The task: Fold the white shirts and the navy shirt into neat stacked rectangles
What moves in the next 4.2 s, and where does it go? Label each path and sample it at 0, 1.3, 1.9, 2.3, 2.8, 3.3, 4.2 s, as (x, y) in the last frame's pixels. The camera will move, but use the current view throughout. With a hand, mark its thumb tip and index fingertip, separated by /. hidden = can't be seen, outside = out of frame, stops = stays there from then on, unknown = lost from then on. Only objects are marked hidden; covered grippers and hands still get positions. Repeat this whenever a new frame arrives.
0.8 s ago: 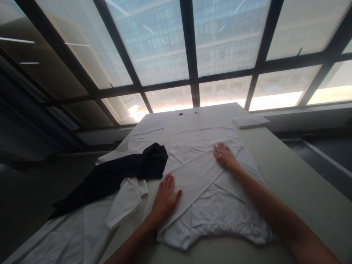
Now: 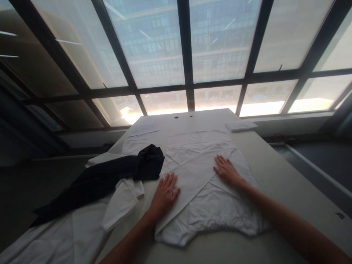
white long-sleeved shirt: (202, 177) (212, 179) (214, 182) (216, 182) (227, 180) (228, 177) (225, 175)
left hand: (179, 189)/(177, 177) (173, 195)/(178, 184) (165, 186)/(174, 177) (162, 193)/(178, 184) (191, 215)/(206, 211) (180, 162)/(183, 156) (186, 194)/(185, 180)
right hand: (215, 167)/(216, 158) (235, 166)/(231, 156) outside/(180, 234) outside/(199, 227) (251, 237)/(257, 241) (240, 209)/(243, 194) (264, 200)/(256, 183)

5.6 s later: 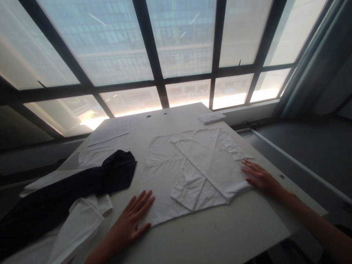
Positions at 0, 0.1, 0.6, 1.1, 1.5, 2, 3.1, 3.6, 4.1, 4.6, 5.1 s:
white long-sleeved shirt: (193, 168) (194, 168) (196, 169) (193, 162) (192, 153) (191, 152) (192, 152) (189, 153) stops
left hand: (150, 222)/(154, 199) (148, 230)/(154, 203) (141, 220)/(155, 214) (142, 193)/(145, 193) (147, 170)/(147, 172) (151, 165)/(149, 172) (199, 173)/(198, 162) (197, 171)/(199, 162) (196, 171)/(198, 162) (196, 170)/(198, 161) (164, 173)/(161, 163)
right hand: (246, 179)/(241, 170) (252, 184)/(246, 172) (269, 181)/(257, 175) (260, 164)/(258, 163) (245, 146)/(245, 145) (237, 146)/(238, 146) (239, 149)/(238, 146) (195, 165)/(189, 158) (220, 157)/(221, 148) (236, 152)/(242, 146) (236, 154)/(241, 147)

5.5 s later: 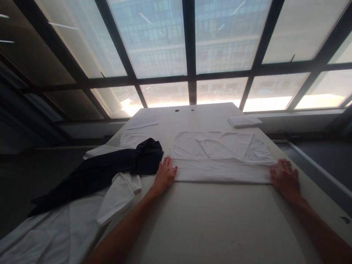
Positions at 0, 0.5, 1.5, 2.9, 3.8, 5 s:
white long-sleeved shirt: (219, 157) (219, 156) (220, 167) (219, 171) (219, 173) (221, 169)
left hand: (176, 167)/(172, 158) (192, 183)/(195, 171) (194, 196)/(198, 181) (205, 194)/(205, 177) (181, 143)/(180, 137) (176, 137)/(176, 136)
right hand: (272, 167)/(279, 159) (238, 176)/(234, 164) (242, 188)/(236, 177) (237, 169)/(236, 160) (250, 142)/(246, 138) (262, 142)/(263, 142)

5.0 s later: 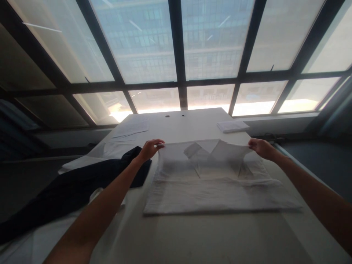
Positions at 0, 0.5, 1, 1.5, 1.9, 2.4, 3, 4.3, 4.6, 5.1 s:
white long-sleeved shirt: (210, 177) (212, 185) stops
left hand: (165, 146)/(164, 144) (161, 172)/(165, 171) (155, 181)/(166, 178) (204, 167)/(203, 158) (181, 165)/(179, 157) (201, 166)/(200, 157) (217, 176)/(214, 164) (222, 185)/(228, 176) (224, 189)/(228, 180) (225, 189)/(230, 176)
right hand: (249, 147)/(250, 147) (256, 165)/(250, 165) (259, 169)/(251, 169) (249, 171)/(236, 163) (251, 174)/(236, 164) (227, 159)/(223, 153) (231, 158)/(232, 152) (236, 178)/(228, 173) (222, 172)/(219, 164) (249, 164)/(251, 157)

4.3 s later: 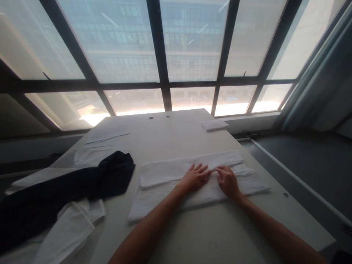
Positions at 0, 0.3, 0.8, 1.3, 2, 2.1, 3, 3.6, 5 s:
white long-sleeved shirt: (196, 179) (196, 179) (196, 179) (196, 179) (194, 181) (194, 181) (196, 180) (184, 184) (183, 182)
left hand: (208, 180)/(212, 171) (210, 184)/(213, 175) (210, 184)/(214, 171) (209, 183)/(211, 169) (209, 182)/(212, 169) (209, 182)/(212, 169) (211, 182)/(212, 170) (201, 167)/(202, 160) (203, 156)/(202, 149)
right hand: (219, 173)/(213, 169) (207, 168)/(204, 161) (230, 159)/(232, 152) (250, 158)/(250, 151) (248, 161)/(248, 160) (254, 161)/(251, 160) (244, 162)/(238, 161) (210, 172)/(207, 165) (219, 203)/(205, 186)

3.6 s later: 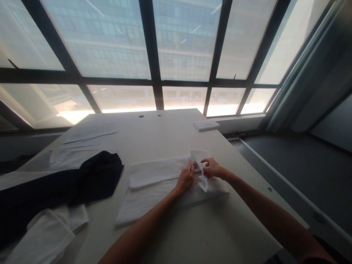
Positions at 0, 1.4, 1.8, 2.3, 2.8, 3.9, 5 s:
left hand: (193, 166)/(194, 159) (195, 155)/(194, 148) (209, 167)/(208, 158) (205, 167)/(203, 157) (201, 163)/(201, 155) (196, 159)/(192, 152) (129, 197)/(126, 183)
right hand: (202, 171)/(199, 164) (211, 201)/(197, 185) (208, 182)/(201, 174) (206, 156)/(206, 149) (215, 183)/(214, 171) (196, 201)/(198, 181) (197, 201)/(196, 184)

